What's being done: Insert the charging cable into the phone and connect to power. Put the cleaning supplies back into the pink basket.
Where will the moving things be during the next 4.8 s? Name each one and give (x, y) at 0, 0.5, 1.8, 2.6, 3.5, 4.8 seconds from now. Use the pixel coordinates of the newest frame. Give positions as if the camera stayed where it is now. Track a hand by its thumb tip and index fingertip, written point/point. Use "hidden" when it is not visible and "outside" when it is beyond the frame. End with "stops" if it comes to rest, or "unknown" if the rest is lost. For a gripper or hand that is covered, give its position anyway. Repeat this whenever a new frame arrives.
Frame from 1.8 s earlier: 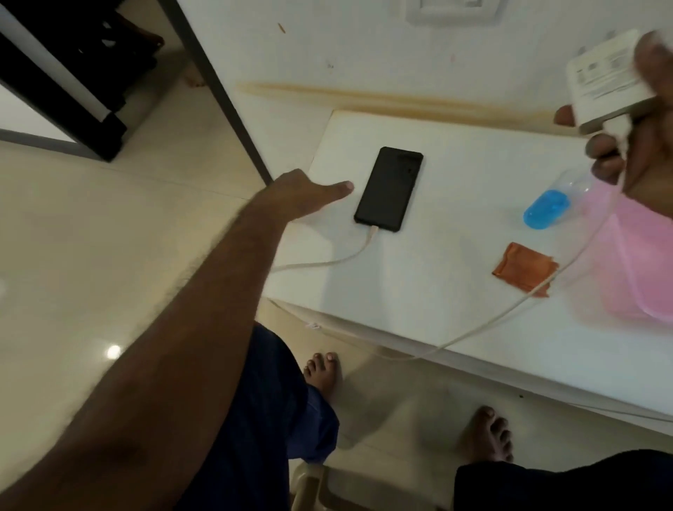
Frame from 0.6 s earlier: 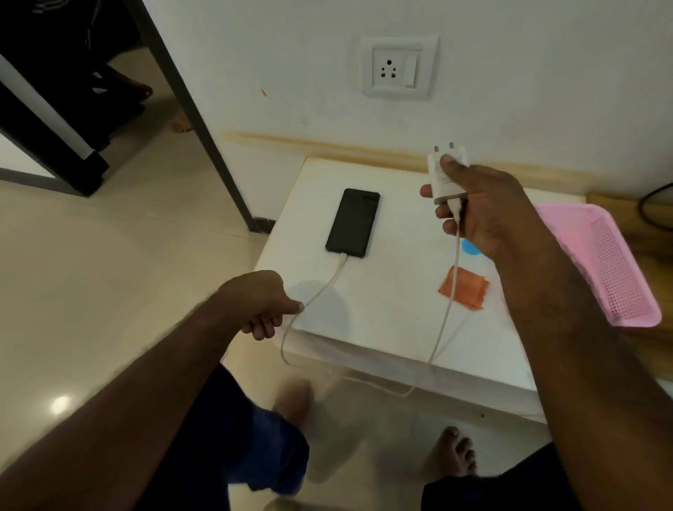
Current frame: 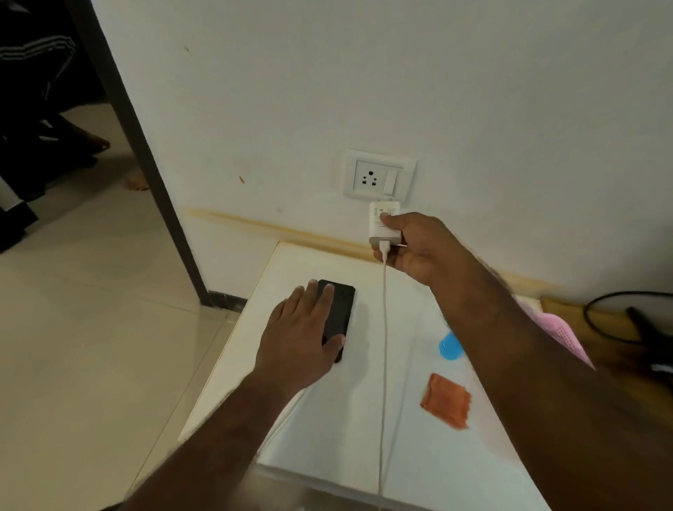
white charger with cable: (385, 222) (368, 200) (366, 193) stops
orange cloth: (446, 400) (446, 400) (446, 400) (446, 400) (446, 400) (555, 360)
left hand: (342, 331)/(327, 281) (329, 312)/(307, 270) (326, 309)/(306, 274) (322, 311)/(305, 276) (436, 404)/(411, 344) (423, 457)/(412, 397)
right hand: (378, 221)/(380, 223) (362, 197)/(367, 201) (391, 190)/(388, 209) (385, 215)/(391, 228) (464, 395)/(484, 364) (557, 345)/(557, 350)

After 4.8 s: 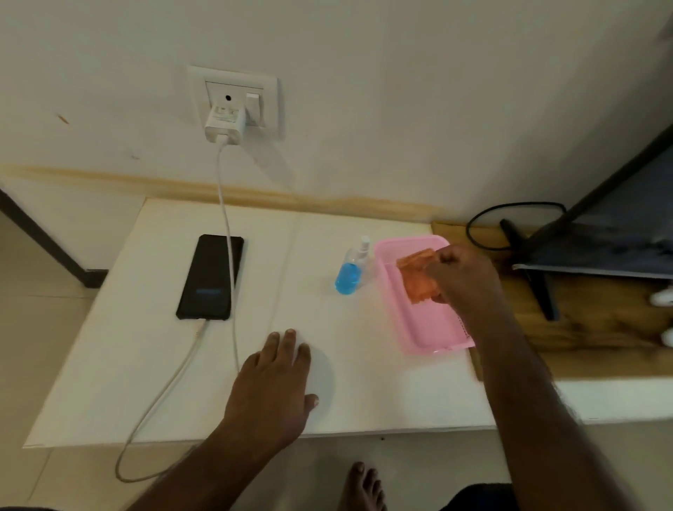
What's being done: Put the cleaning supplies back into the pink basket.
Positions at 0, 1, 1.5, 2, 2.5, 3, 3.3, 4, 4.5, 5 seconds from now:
orange cloth: (419, 275) (433, 282) (414, 263) (411, 254) (402, 258) stops
clear spray bottle with blue liquid: (352, 268) (352, 268) (352, 268) (352, 268) (352, 268) (353, 268) (392, 245) (407, 244) (401, 242) (411, 228)
left hand: (318, 389)/(307, 337) (322, 389)/(308, 338) (322, 386)/(309, 335) (322, 387)/(309, 335) (321, 387)/(309, 335) (322, 387)/(310, 335) (320, 387)/(307, 336) (333, 391)/(316, 335) (333, 392)/(317, 336) (343, 373)/(316, 323)
right hand: (428, 261)/(428, 266) (423, 282)/(424, 273) (415, 252)/(430, 251) (417, 279)/(408, 260) (401, 225)/(402, 228) (342, 273)/(354, 252) (383, 247)/(401, 230) (399, 243)/(420, 224) (392, 240)/(414, 216) (400, 223)/(424, 205)

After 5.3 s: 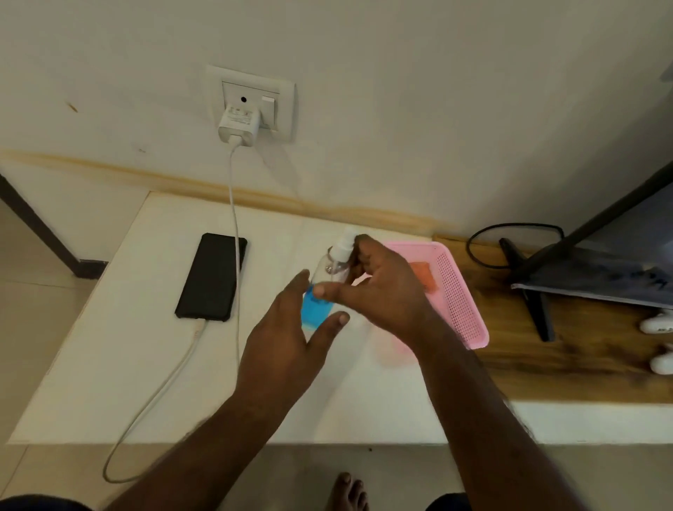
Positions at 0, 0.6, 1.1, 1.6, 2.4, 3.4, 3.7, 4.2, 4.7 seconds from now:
clear spray bottle with blue liquid: (325, 287) (316, 295) (317, 304) (317, 305) (312, 293) (401, 256) stops
small clear bottle cap: hidden hidden (388, 252) (346, 262) (335, 250) (417, 231) stops
left hand: (344, 318)/(309, 275) (331, 314)/(306, 288) (328, 318)/(306, 290) (327, 321)/(307, 294) (338, 311)/(307, 282) (329, 384)/(317, 333) (328, 385)/(319, 333) (343, 356)/(327, 323) (405, 312)/(396, 316)
right hand: (314, 282)/(331, 253) (400, 320)/(397, 307) (384, 256)/(388, 239) (347, 271)/(342, 247) (317, 292)/(319, 271) (400, 248)/(414, 238) (401, 250)/(413, 239) (447, 266)/(452, 259) (470, 311)/(468, 307)

